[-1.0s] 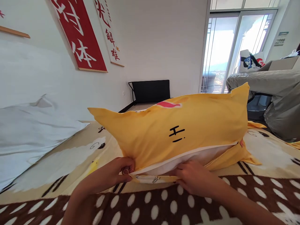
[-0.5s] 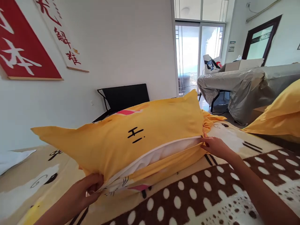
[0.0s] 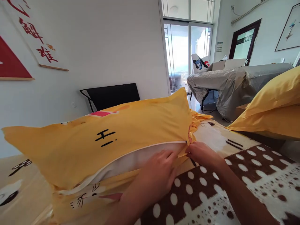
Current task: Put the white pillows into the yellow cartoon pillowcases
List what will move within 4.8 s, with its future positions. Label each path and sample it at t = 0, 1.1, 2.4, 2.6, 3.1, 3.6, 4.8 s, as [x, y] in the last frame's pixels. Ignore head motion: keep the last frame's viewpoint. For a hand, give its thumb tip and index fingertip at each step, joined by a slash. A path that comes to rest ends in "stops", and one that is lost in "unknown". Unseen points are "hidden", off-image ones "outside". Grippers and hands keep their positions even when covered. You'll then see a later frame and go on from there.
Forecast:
left hand: [170, 167]/[174, 162] [188, 171]/[188, 150] [187, 155]/[190, 155] [185, 153]/[188, 155] [187, 154]/[188, 155] [187, 151]/[190, 157] [176, 155]/[179, 164]
right hand: [190, 154]/[190, 159] [184, 142]/[188, 144] [194, 151]/[195, 156] [193, 151]/[193, 156] [190, 151]/[192, 154] [183, 145]/[192, 152] [183, 149]/[181, 151]

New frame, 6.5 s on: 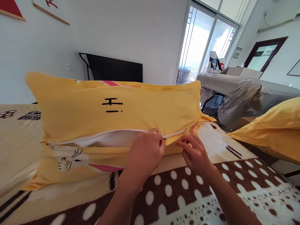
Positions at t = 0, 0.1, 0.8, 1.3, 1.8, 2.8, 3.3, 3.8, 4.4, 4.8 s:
left hand: [162, 139]/[159, 151] [162, 140]/[159, 152] [163, 157]/[161, 166] [131, 166]/[132, 172] [108, 186]/[113, 193] [83, 177]/[88, 185] [43, 184]/[45, 196] [17, 179]/[31, 183] [20, 174]/[24, 183] [6, 173]/outside
right hand: [185, 147]/[177, 146] [184, 148]/[175, 142] [171, 157]/[168, 160] [173, 159]/[168, 161] [131, 177]/[127, 178] [131, 160]/[126, 165] [133, 159]/[128, 163] stops

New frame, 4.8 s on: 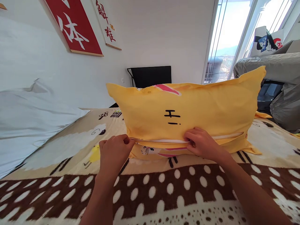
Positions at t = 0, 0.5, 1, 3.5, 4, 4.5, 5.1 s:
pillow in yellow bunny pillowcase: [186, 121] [186, 120] [184, 120] [185, 159] [184, 158] [176, 151] [188, 169]
left hand: [131, 140]/[127, 149] [141, 139]/[140, 132] [135, 141]/[132, 146] [3, 52]/[30, 63] unknown
right hand: [192, 143]/[190, 144] [193, 141]/[191, 144] [186, 143]/[185, 140] outside [274, 148]/[263, 152] [270, 135]/[259, 138] [196, 149]/[189, 134]

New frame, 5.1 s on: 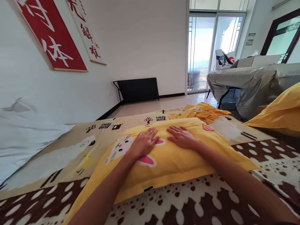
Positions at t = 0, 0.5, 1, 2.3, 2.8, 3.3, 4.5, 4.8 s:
pillow in yellow bunny pillowcase: [166, 153] [167, 154] [163, 153] [162, 148] [158, 143] [163, 154] [163, 159] [164, 157]
left hand: [157, 137]/[156, 130] [127, 138]/[126, 135] [122, 142]/[121, 139] [106, 162]/[104, 171] [109, 160]/[105, 168] [110, 140]/[114, 138] [113, 137]/[112, 143] [123, 140]/[122, 143]
right hand: [169, 137]/[167, 129] [203, 133]/[200, 126] [202, 134]/[201, 127] [218, 140]/[214, 142] [211, 133]/[209, 138] [196, 127]/[196, 122] unknown

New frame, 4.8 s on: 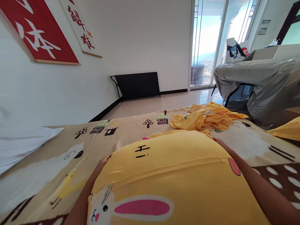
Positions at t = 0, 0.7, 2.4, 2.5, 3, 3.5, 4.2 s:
pillow in yellow bunny pillowcase: [169, 181] [147, 141] [174, 185] [172, 183] [167, 203] [171, 196] [172, 195]
left hand: [116, 157]/[115, 159] outside [122, 150]/[125, 152] [120, 151]/[124, 151] [122, 168]/[128, 151] [169, 192]/[171, 167] [168, 190]/[172, 166]

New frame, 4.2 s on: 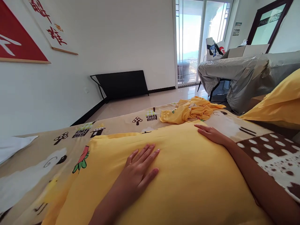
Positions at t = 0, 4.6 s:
pillow in yellow bunny pillowcase: [162, 175] [165, 167]
left hand: [157, 169]/[160, 151] [104, 147]/[107, 149]
right hand: [198, 130]/[194, 126] [205, 118]/[205, 120]

